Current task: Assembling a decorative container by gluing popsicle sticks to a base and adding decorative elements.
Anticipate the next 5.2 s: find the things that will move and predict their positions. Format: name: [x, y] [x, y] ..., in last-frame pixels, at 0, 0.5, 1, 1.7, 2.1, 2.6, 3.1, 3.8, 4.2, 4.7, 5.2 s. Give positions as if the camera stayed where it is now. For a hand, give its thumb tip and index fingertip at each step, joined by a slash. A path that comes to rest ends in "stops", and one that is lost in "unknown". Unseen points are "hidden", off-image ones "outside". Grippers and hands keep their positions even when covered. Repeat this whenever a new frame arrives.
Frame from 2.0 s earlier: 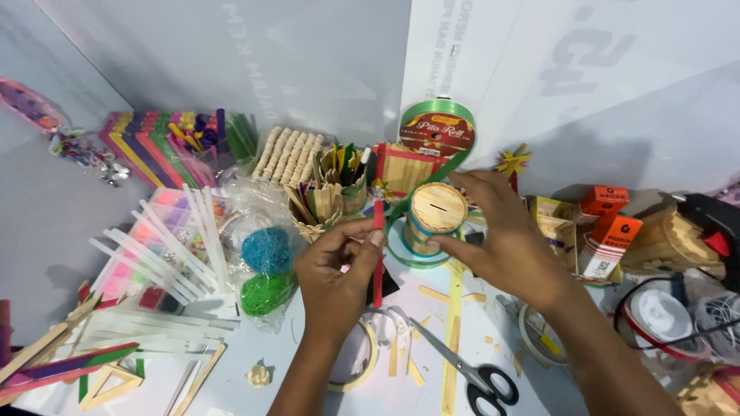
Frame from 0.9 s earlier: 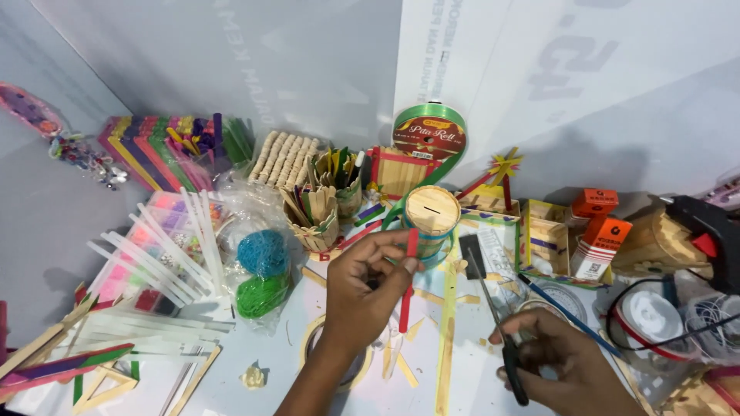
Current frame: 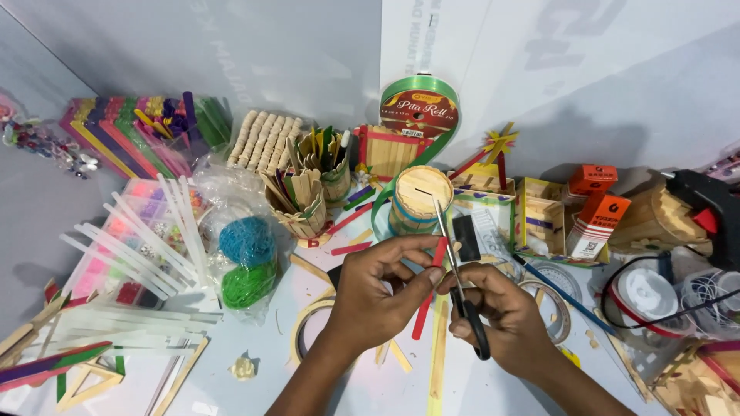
red popsicle stick: [430, 289] [431, 289] [431, 289] [429, 291] [431, 295] [431, 296] [427, 293] [427, 294] [425, 294] [425, 297] [422, 307]
black-handled scissors: [458, 289] [456, 288] [454, 287] [455, 287] [461, 290] [460, 291] [454, 291] [451, 292] [449, 292] [448, 293] [444, 298]
left hand: [438, 272]/[440, 241] [436, 272]/[441, 242] [441, 273]/[441, 244] [439, 273]/[441, 243] [441, 279]/[449, 249] [442, 280]/[448, 248] [438, 275]/[446, 249] [440, 275]/[440, 255] [438, 274]/[438, 253] [439, 274]/[444, 255] [429, 265]/[430, 273]
right hand: [450, 323]/[448, 285] [448, 318]/[446, 284] [447, 320]/[445, 284] [452, 316]/[447, 283] [457, 321]/[451, 283] [456, 320]/[450, 283] [451, 322]/[447, 288] [441, 322]/[440, 290] [440, 320]/[441, 290] [440, 321]/[440, 292] [437, 332]/[438, 297]

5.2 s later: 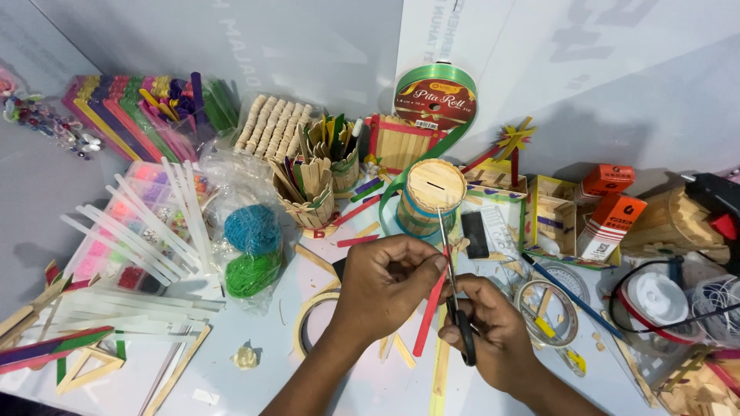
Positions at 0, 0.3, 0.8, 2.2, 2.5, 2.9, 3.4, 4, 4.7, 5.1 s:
red popsicle stick: [434, 303] [430, 310] [428, 313] [414, 327] [383, 310] [363, 267] [358, 247] [347, 222] [343, 221] [351, 208]
black-handled scissors: [454, 294] [452, 296] [449, 297] [443, 304] [444, 300] [439, 306] [423, 314] [410, 346] stops
left hand: [442, 260]/[442, 268] [442, 266]/[444, 277] [439, 268]/[441, 275] [421, 280]/[432, 285] [402, 261]/[408, 263] [359, 219]/[364, 225] [360, 207]/[365, 213] [367, 224]/[368, 220] [358, 206]/[363, 223] [345, 214]/[371, 220]
right hand: [444, 327]/[445, 293] [441, 332]/[444, 294] [438, 328]/[440, 297] [427, 328]/[430, 315] [425, 328]/[432, 306] [437, 339]/[455, 307] [455, 348]/[454, 333] [394, 261]/[391, 242] [393, 235]/[390, 237] [394, 234]/[395, 233]

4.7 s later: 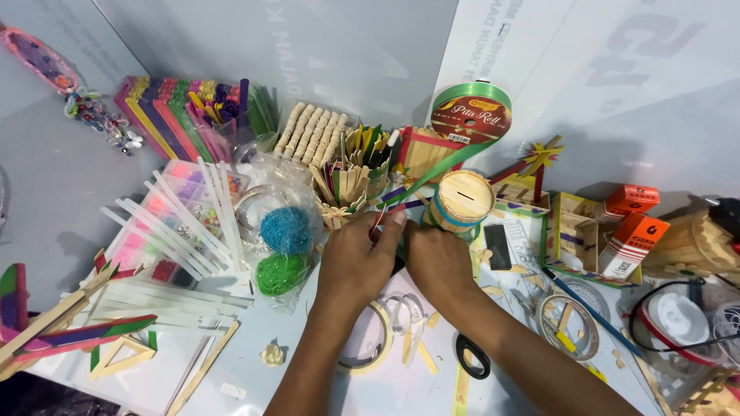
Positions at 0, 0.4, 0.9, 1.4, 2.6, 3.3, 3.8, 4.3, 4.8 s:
red popsicle stick: [376, 228] [385, 216] [390, 216] [392, 218] [413, 236] [403, 236] [405, 239] [404, 257] [404, 276]
left hand: [393, 214]/[394, 231] [381, 221]/[403, 228] [387, 234]/[404, 234] [388, 232]/[406, 230] [434, 249]/[441, 244] [440, 252]/[439, 248] [440, 250]/[441, 242] [450, 252]/[450, 255] [454, 254]/[455, 254]
right hand: [417, 244]/[414, 246] [418, 243]/[418, 242] [413, 248]/[416, 243] [422, 251]/[418, 241] [451, 238]/[439, 235] [455, 235]/[438, 235] [453, 256]/[449, 246] [461, 253]/[460, 251] [466, 258]/[459, 255]

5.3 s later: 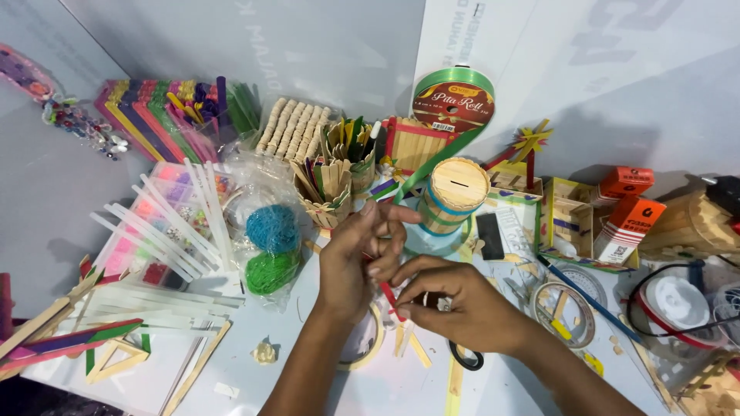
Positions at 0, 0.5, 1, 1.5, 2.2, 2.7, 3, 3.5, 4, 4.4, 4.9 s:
red popsicle stick: [387, 289] [474, 211] [483, 210] [482, 224] [476, 224] [451, 246] [453, 251] [453, 252] [452, 253] [451, 250] [459, 254]
left hand: [372, 202]/[418, 219] [430, 243]/[435, 217] [438, 238]/[437, 233] [436, 246]/[447, 244] [439, 251]/[442, 250] [438, 254]/[444, 251] [437, 256]/[447, 256] stops
right hand: [400, 309]/[394, 312] [472, 230]/[465, 225] [469, 235]/[463, 227] [465, 250]/[457, 242] [463, 244]/[454, 236] [467, 246]/[454, 239] [473, 248]/[455, 242] [466, 254]/[455, 249] [457, 255]/[449, 253] stops

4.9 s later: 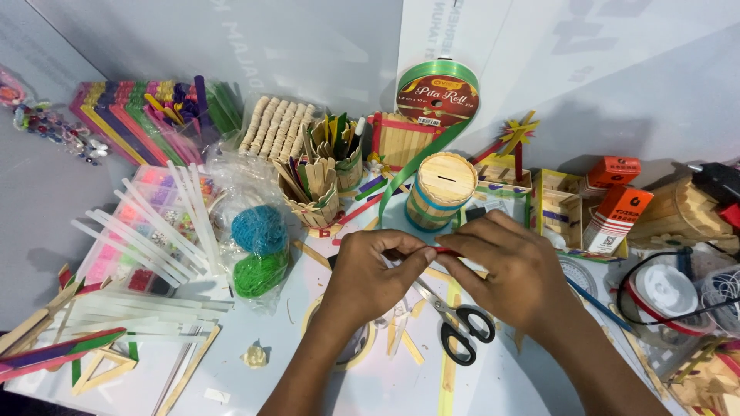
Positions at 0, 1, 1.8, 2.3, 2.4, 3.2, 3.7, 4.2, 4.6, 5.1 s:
red popsicle stick: [446, 251] [465, 254] [464, 254] [481, 252] [483, 252] [464, 250] [476, 248] [445, 261] [455, 253] [441, 177]
left hand: [427, 254]/[430, 256] [425, 257]/[436, 256] [428, 256]/[437, 255] [440, 253]/[447, 256] [440, 254]/[447, 255] [440, 252]/[447, 248] [436, 251]/[444, 247] [437, 263]/[439, 264] [435, 265]/[439, 267] [409, 232]/[415, 231]
right hand: [442, 251]/[435, 244] [448, 252]/[435, 246] [446, 251]/[435, 248] [458, 250]/[445, 251] [458, 247]/[444, 253] [467, 250]/[450, 241] [457, 251]/[446, 247] [458, 254]/[455, 265] [457, 232]/[451, 235] [465, 332]/[459, 303]

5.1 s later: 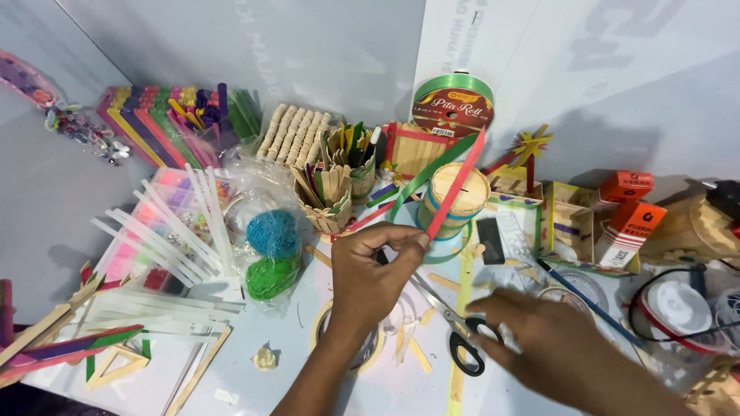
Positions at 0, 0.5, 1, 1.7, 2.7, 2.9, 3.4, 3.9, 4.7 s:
red popsicle stick: [456, 186] [443, 174] [426, 167] [448, 176] [461, 190] stops
black-handled scissors: [454, 320] [457, 321] [461, 322] [468, 303] [455, 282] [454, 282] [453, 280] stops
left hand: [423, 239]/[428, 238] [419, 234]/[421, 230] [407, 226]/[413, 224] [427, 241]/[431, 234] [437, 249]/[443, 251] [434, 252]/[441, 252] [434, 252]/[442, 249] [433, 252]/[441, 251] [433, 250]/[439, 242]
right hand: [475, 340]/[468, 312] [470, 357]/[469, 327] [479, 357]/[471, 335] [456, 333]/[446, 290] [448, 313]/[433, 269] [447, 314]/[433, 269] [445, 312]/[432, 271] stops

